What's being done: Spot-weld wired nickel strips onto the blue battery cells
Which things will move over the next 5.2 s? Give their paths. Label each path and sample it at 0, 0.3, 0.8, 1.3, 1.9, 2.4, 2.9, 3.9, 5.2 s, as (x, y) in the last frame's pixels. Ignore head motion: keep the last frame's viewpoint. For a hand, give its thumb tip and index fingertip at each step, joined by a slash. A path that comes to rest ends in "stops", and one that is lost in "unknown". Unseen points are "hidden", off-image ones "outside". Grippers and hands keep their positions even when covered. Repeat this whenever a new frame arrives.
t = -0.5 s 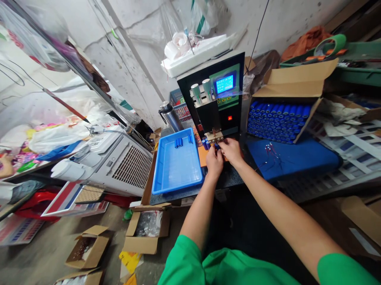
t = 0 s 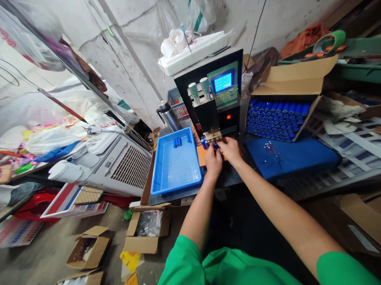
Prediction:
blue battery cell: (215, 147) (215, 147) (217, 149) (221, 149) (265, 111) (254, 103) hidden hidden hidden
left hand: (218, 149)/(218, 143) (218, 149)/(217, 143) (219, 150)/(220, 146) (220, 152)/(221, 143) (221, 150)/(222, 145) (221, 150)/(223, 145) (224, 149)/(225, 145) (225, 149)/(225, 145) (226, 151)/(227, 148)

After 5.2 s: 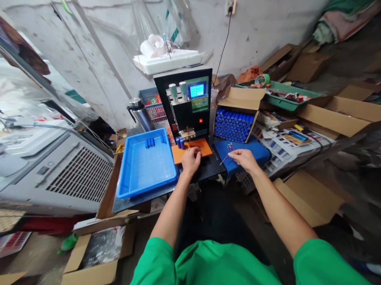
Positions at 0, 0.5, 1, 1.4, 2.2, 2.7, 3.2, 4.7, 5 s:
blue battery cell: (179, 143) (179, 143) (179, 143) (179, 143) (179, 143) (178, 146) (176, 147) (187, 148) (187, 148)
wired nickel strip: (225, 159) (216, 162) (215, 167) (216, 168) (207, 172) (213, 171) (214, 173) (193, 143) (190, 143)
left hand: (199, 152)/(199, 149) (210, 167)/(209, 165) (207, 170)/(207, 169) (214, 174)/(212, 174) (208, 170)/(207, 175) (179, 148)/(176, 142) (179, 149)/(178, 143) (191, 150)/(190, 146) (190, 151)/(189, 145)
right hand: (227, 153)/(230, 156) (221, 156)/(225, 159) (220, 161)/(223, 164) (220, 161)/(222, 164) (207, 170)/(208, 172) (213, 170)/(215, 174) (215, 171)/(216, 175) (195, 142)/(196, 145) (191, 142)/(191, 145)

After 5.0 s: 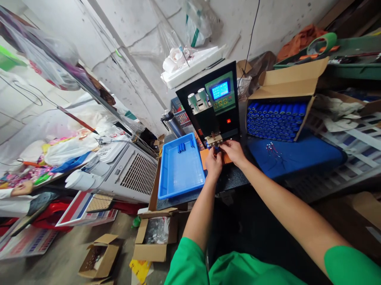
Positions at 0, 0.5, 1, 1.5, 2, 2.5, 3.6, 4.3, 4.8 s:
blue battery cell: (216, 150) (216, 150) (216, 149) (216, 150) (218, 150) (220, 149) (221, 156) (223, 152) (217, 153)
wired nickel strip: (218, 145) (218, 144) (218, 144) (218, 144) (221, 147) (223, 145) (223, 156) (225, 149) (224, 148)
left hand: (219, 153)/(217, 146) (220, 153)/(218, 146) (220, 152)/(217, 146) (220, 152)/(218, 147) (221, 152)/(220, 149) (227, 162)/(225, 160) (222, 157)/(222, 159) (223, 153)/(223, 150) (221, 151)/(218, 150)
right hand: (218, 144)/(220, 146) (219, 144)/(219, 146) (218, 144)/(219, 147) (219, 145)/(221, 147) (221, 149)/(228, 153) (223, 146)/(228, 151) (222, 155)/(224, 157) (226, 146)/(227, 149) (225, 147)/(229, 150)

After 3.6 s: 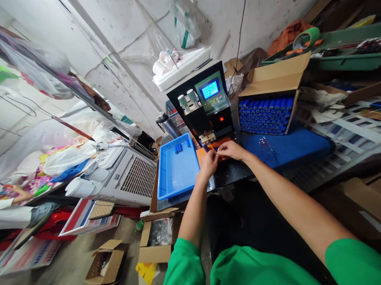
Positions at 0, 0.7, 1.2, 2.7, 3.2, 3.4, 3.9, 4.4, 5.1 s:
wired nickel strip: (218, 154) (219, 147) (218, 146) hidden (212, 144) stops
left hand: (217, 154)/(217, 156) (218, 151)/(218, 148) (215, 149)/(213, 149) (215, 151)/(212, 145) stops
right hand: (216, 153)/(218, 155) (219, 144)/(221, 147) (218, 145)/(223, 147) unknown

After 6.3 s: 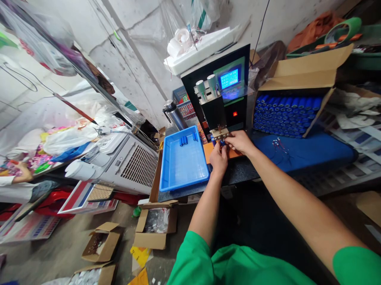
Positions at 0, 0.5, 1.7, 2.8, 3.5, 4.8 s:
blue battery cell: (222, 145) (222, 144) (230, 143) (266, 97) hidden hidden
wired nickel strip: hidden hidden hidden hidden (275, 138) (253, 153)
left hand: (224, 146)/(222, 140) (224, 146)/(222, 140) (227, 149)/(224, 140) (226, 151)/(229, 149) (228, 150)/(230, 147) (247, 161)/(245, 157)
right hand: (221, 139)/(227, 141) (222, 138)/(227, 143) (227, 144)/(228, 146) (264, 98)/(267, 93) (275, 133)/(275, 137) (256, 141)/(260, 148)

